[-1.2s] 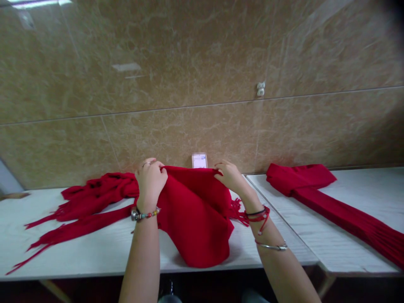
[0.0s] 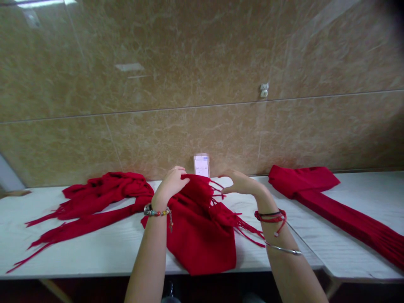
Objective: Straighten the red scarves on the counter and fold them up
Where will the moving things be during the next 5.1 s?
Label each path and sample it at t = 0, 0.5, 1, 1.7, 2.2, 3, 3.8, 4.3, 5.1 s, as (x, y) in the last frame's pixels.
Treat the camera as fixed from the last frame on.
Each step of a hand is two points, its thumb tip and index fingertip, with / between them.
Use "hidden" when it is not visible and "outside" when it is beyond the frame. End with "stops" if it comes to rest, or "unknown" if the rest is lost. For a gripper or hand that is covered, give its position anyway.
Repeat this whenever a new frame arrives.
red fringed scarf: (199, 221) (200, 223) (200, 223) (201, 218) (205, 219) (205, 219) (206, 220) (207, 222) (213, 222)
left hand: (187, 178)/(189, 179) (194, 179)/(196, 182) (194, 177)/(197, 182) (188, 176)/(191, 181) (211, 183)/(211, 177) (201, 174)/(205, 173) (197, 174)/(203, 174) (188, 174)/(194, 175) (194, 177)/(199, 178)
right hand: (219, 186)/(215, 178) (207, 179)/(204, 180) (210, 184)/(207, 173) (222, 165)/(218, 167) (230, 162)/(226, 163) (223, 169)/(216, 170) (212, 178)/(207, 173) (212, 178)/(208, 170) (218, 170)/(213, 171)

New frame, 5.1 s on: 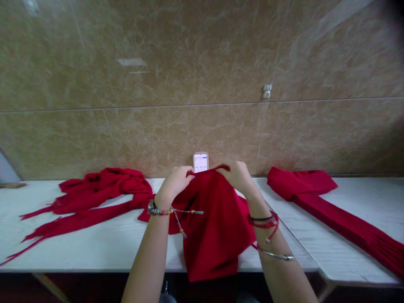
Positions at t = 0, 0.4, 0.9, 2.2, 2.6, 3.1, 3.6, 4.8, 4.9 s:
left hand: (193, 175)/(198, 176) (195, 175)/(202, 176) (192, 173)/(199, 174) (191, 171)/(195, 173) (204, 174)/(205, 169) (207, 180)/(209, 177) (183, 176)/(187, 165) (192, 175)/(198, 176) (195, 178)/(197, 177)
right hand: (218, 169)/(212, 170) (212, 174)/(208, 174) (212, 175)/(206, 173) (211, 172)/(207, 172) (216, 162)/(213, 164) (220, 172)/(218, 174) (229, 172)/(227, 174) (202, 182)/(197, 174) (205, 178)/(201, 178)

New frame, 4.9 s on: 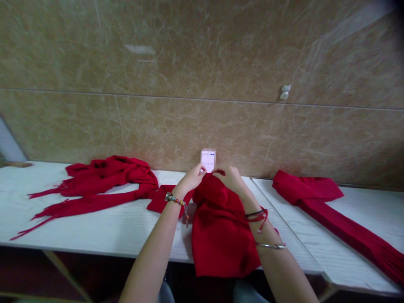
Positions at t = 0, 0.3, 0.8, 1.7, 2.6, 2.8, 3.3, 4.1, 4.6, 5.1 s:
red fringed scarf: (218, 221) (222, 214) (219, 222) (224, 212) (221, 223) (220, 221) (219, 224) (224, 220) (224, 216) (222, 218)
left hand: (206, 173)/(207, 172) (196, 182)/(195, 173) (187, 183)/(187, 179) (174, 169)/(177, 157) (170, 183)/(175, 177) (175, 163)/(176, 152) (182, 201)/(179, 181) (214, 182)/(215, 171) (207, 169)/(212, 169) (215, 169)/(217, 172)
right hand: (215, 174)/(211, 174) (237, 154)/(235, 156) (212, 206)/(204, 189) (236, 163)/(232, 163) (238, 178)/(231, 174) (224, 184)/(219, 175) (219, 188)/(217, 190) (228, 167)/(223, 170) (241, 162)/(237, 166) (221, 173)/(219, 174)

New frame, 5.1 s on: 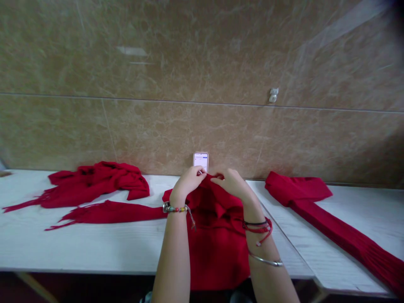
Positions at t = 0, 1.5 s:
left hand: (205, 174)/(207, 177) (204, 186)/(208, 185)
right hand: (212, 179)/(209, 180) (223, 168)/(217, 169)

